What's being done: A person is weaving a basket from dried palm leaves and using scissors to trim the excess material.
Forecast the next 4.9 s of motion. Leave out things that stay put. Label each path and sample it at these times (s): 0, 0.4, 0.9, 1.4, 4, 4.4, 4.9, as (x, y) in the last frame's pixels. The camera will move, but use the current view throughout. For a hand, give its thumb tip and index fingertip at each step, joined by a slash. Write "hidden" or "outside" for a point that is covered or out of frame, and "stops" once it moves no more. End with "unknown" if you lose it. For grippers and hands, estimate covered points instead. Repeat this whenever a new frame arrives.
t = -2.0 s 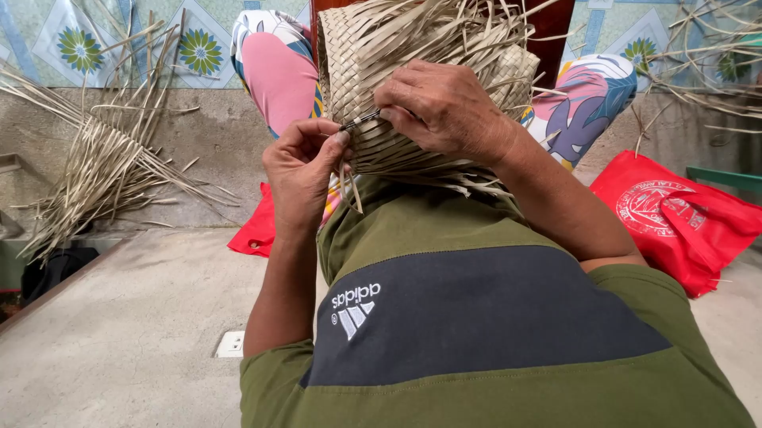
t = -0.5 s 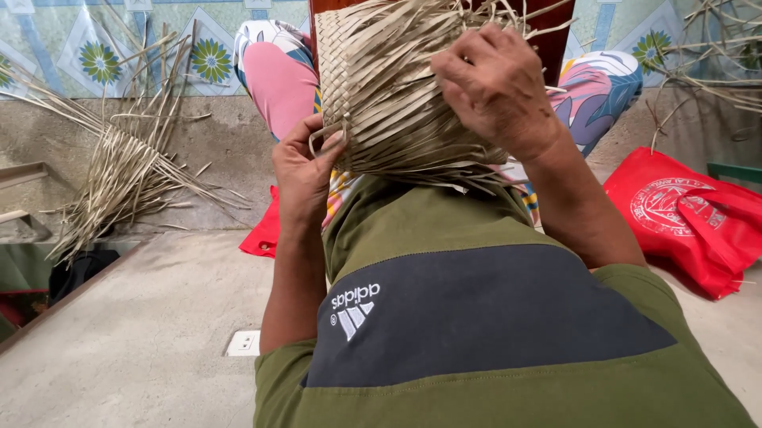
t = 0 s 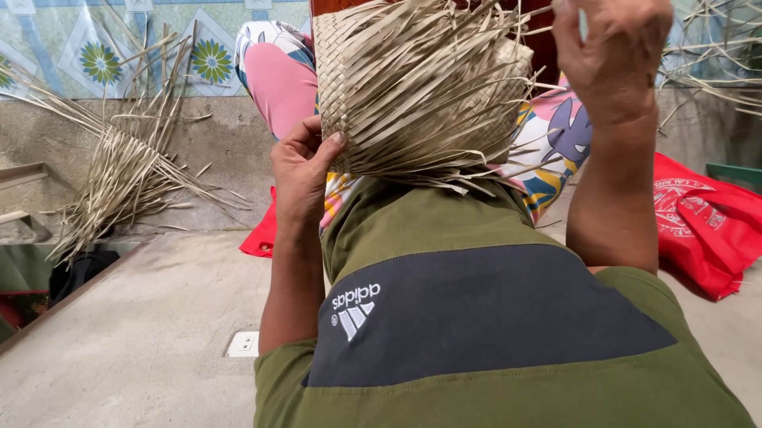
woven palm-leaf basket: (417, 89) (419, 90) (421, 88) (413, 86) (244, 49) (538, 76) outside
small dark weaving tool: hidden hidden (615, 22) hidden (551, 73) (545, 73) (537, 73)
left hand: (340, 140)/(338, 122) (342, 123)/(344, 108) (346, 115)/(355, 116) (326, 103)/(339, 125) (186, 12)/(188, 21) (550, 101)/(535, 78) (348, 8)/(299, 34)
right hand: outside outside outside/(583, 11) (487, 43)/(481, 32) (584, 70)/(601, 46) (550, 132)/(556, 128) (557, 73)/(565, 84)

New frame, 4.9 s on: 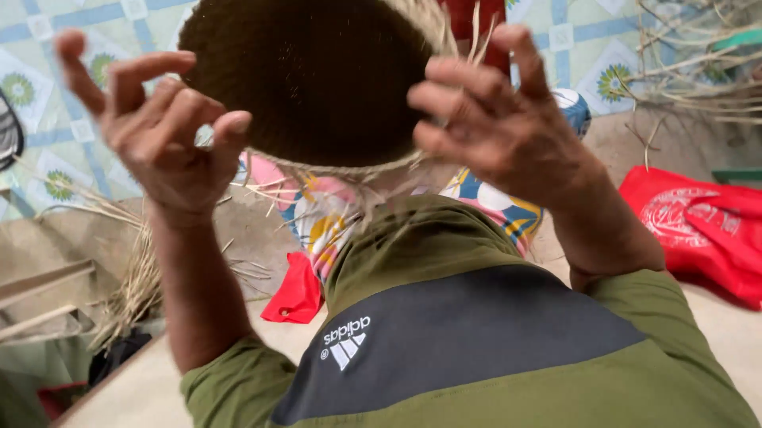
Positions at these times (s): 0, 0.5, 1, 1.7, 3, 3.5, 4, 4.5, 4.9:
woven palm-leaf basket: (312, 77) (310, 37) (315, 45) (298, 120) (383, 154) (374, 136) (372, 110) (384, 75) (405, 73)
small dark weaving tool: (450, 110) (428, 115) hidden hidden hidden hidden hidden hidden hidden
left hand: (240, 109)/(221, 130) (178, 48)/(160, 3) (247, 46)/(205, 4) (249, 119)/(160, 76) (312, 135)/(309, 75) (285, 131)/(287, 84) (317, 149)/(286, 140) (324, 130)/(330, 130) (366, 102)/(373, 114)
right hand: (426, 116)/(429, 125) outside outside (322, 25)/(262, 25) (395, 114)/(382, 64) (410, 197)/(408, 187) (375, 172)/(373, 155) (409, 128)/(394, 120) (442, 87)/(442, 66)

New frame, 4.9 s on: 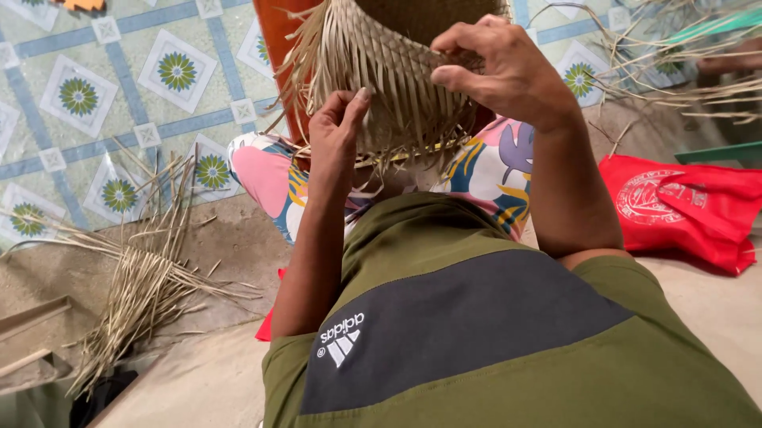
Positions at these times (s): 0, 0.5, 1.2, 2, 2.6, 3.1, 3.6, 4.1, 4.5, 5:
woven palm-leaf basket: (399, 65) (425, 45) (439, 66) (431, 82) (402, 75) (462, 39) (415, 41) (337, 108) (368, 107) (368, 98)
left hand: (361, 96)/(368, 108) (378, 68)/(394, 72) (415, 146)/(407, 172) (398, 169)/(392, 179) (378, 177)/(387, 185) (264, 183)/(263, 174) (425, 206)/(309, 107) (359, 186)/(282, 114) (336, 172)/(291, 100) (333, 165)/(293, 95)
right hand: (436, 78)/(436, 57) (453, 59)/(451, 50) (440, 137)/(445, 131) (426, 149)/(435, 147) (439, 135)/(437, 129) (576, 76)/(603, 80) (521, 24)/(490, 13) (395, 128)/(396, 109) (379, 132)/(376, 104) (377, 128)/(373, 103)

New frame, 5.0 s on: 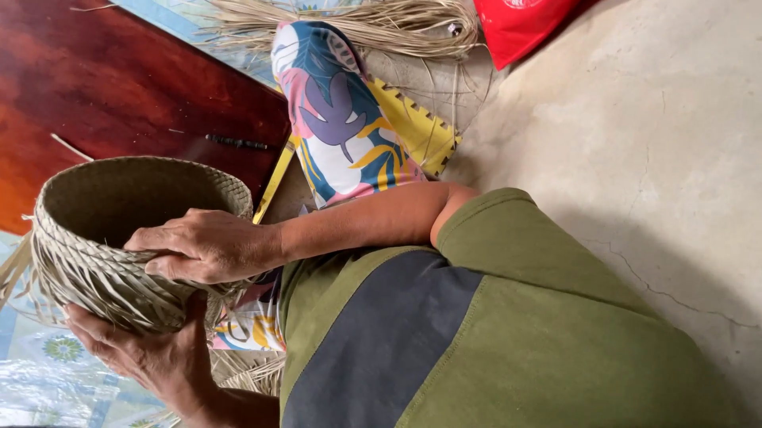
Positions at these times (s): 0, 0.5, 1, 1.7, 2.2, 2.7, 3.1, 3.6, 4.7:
woven palm-leaf basket: (141, 238) (140, 239) (110, 256) (63, 318) (61, 308) outside (15, 403) (1, 405) outside
left hand: (200, 288)/(75, 309) (206, 290)/(77, 301) (203, 296)/(86, 323) (197, 318)/(188, 312) (241, 345)/(238, 343) (196, 331)/(174, 343) (136, 343)/(127, 344) (165, 292)/(164, 295) (115, 364)/(70, 373)
right hand: (155, 271)/(131, 256) (173, 260)/(148, 245) (256, 242)/(244, 230) (236, 246)/(224, 244) (228, 177)/(211, 173) (177, 296)/(191, 292) (199, 264)/(208, 264) (169, 248)/(185, 249) (139, 335)/(113, 309)

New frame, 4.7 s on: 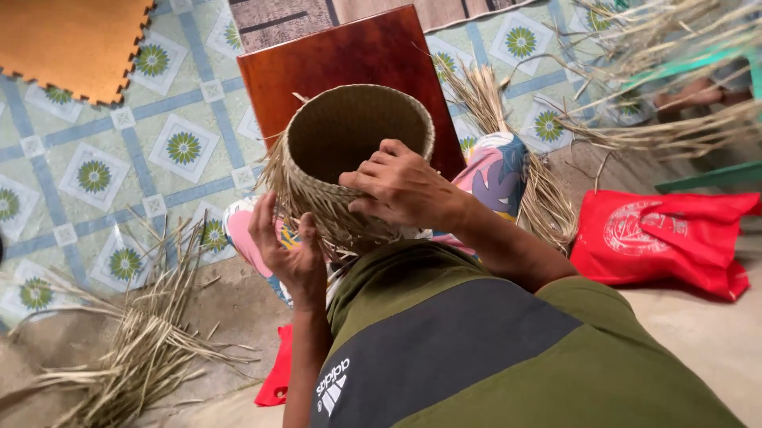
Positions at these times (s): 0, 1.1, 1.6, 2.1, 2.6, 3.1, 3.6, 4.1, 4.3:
woven palm-leaf basket: (354, 160) (286, 213) (278, 215) (257, 241) (262, 245) (273, 246) (353, 204) (379, 179) (391, 162)
left hand: (309, 212)/(269, 192) (337, 234)/(309, 208) (151, 269)/(133, 260) (329, 267)/(297, 232) (308, 261)/(289, 256) (308, 271)/(289, 259) (238, 283)/(221, 260) (26, 392)/(21, 387) outside
right hand: (346, 208)/(345, 181) (318, 384)/(310, 386) (444, 421)/outside (378, 67)/(358, 38) (441, 127)/(447, 119) (436, 70)/(435, 59) (406, 100)/(397, 96) (456, 107)/(452, 106) (475, 102)/(474, 99)

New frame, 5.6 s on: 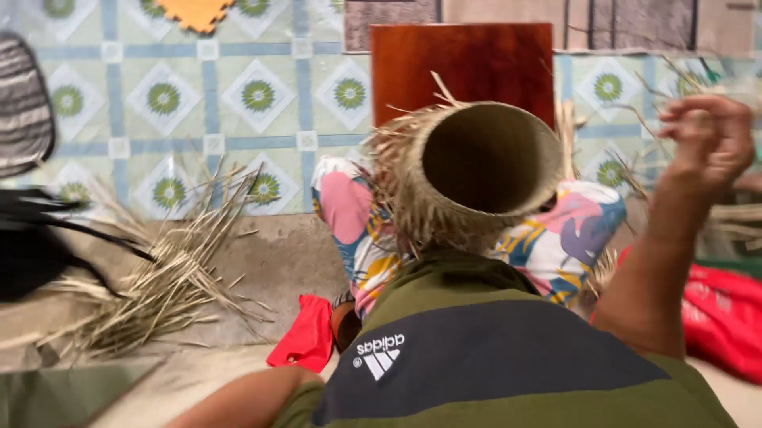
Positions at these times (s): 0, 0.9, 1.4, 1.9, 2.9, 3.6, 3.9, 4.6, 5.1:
woven palm-leaf basket: (470, 169) (470, 169) (470, 169) (474, 122) (427, 149) (420, 133) (414, 126) (422, 163) (413, 166)
scissors with green and black handles: hidden (604, 164) (629, 159) (727, 187) (456, 207) (503, 188) (679, 153) (551, 166) (523, 144)
left hand: (58, 297)/(42, 271) (556, 191)/(574, 189) (544, 210)/(556, 183) (418, 96)/(428, 105) (394, 169)/(402, 163) (382, 128)/(390, 105) (392, 90)/(408, 84) (494, 172)/(505, 128) (461, 214)/(423, 185)
right hand: (680, 119)/(676, 109) (574, 201)/(572, 169) (606, 189)/(591, 159) (725, 238)/(679, 180) (474, 257)/(454, 227) (519, 241)/(493, 205) (632, 223)/(610, 154) (502, 195)/(517, 167) (480, 179)/(503, 151)

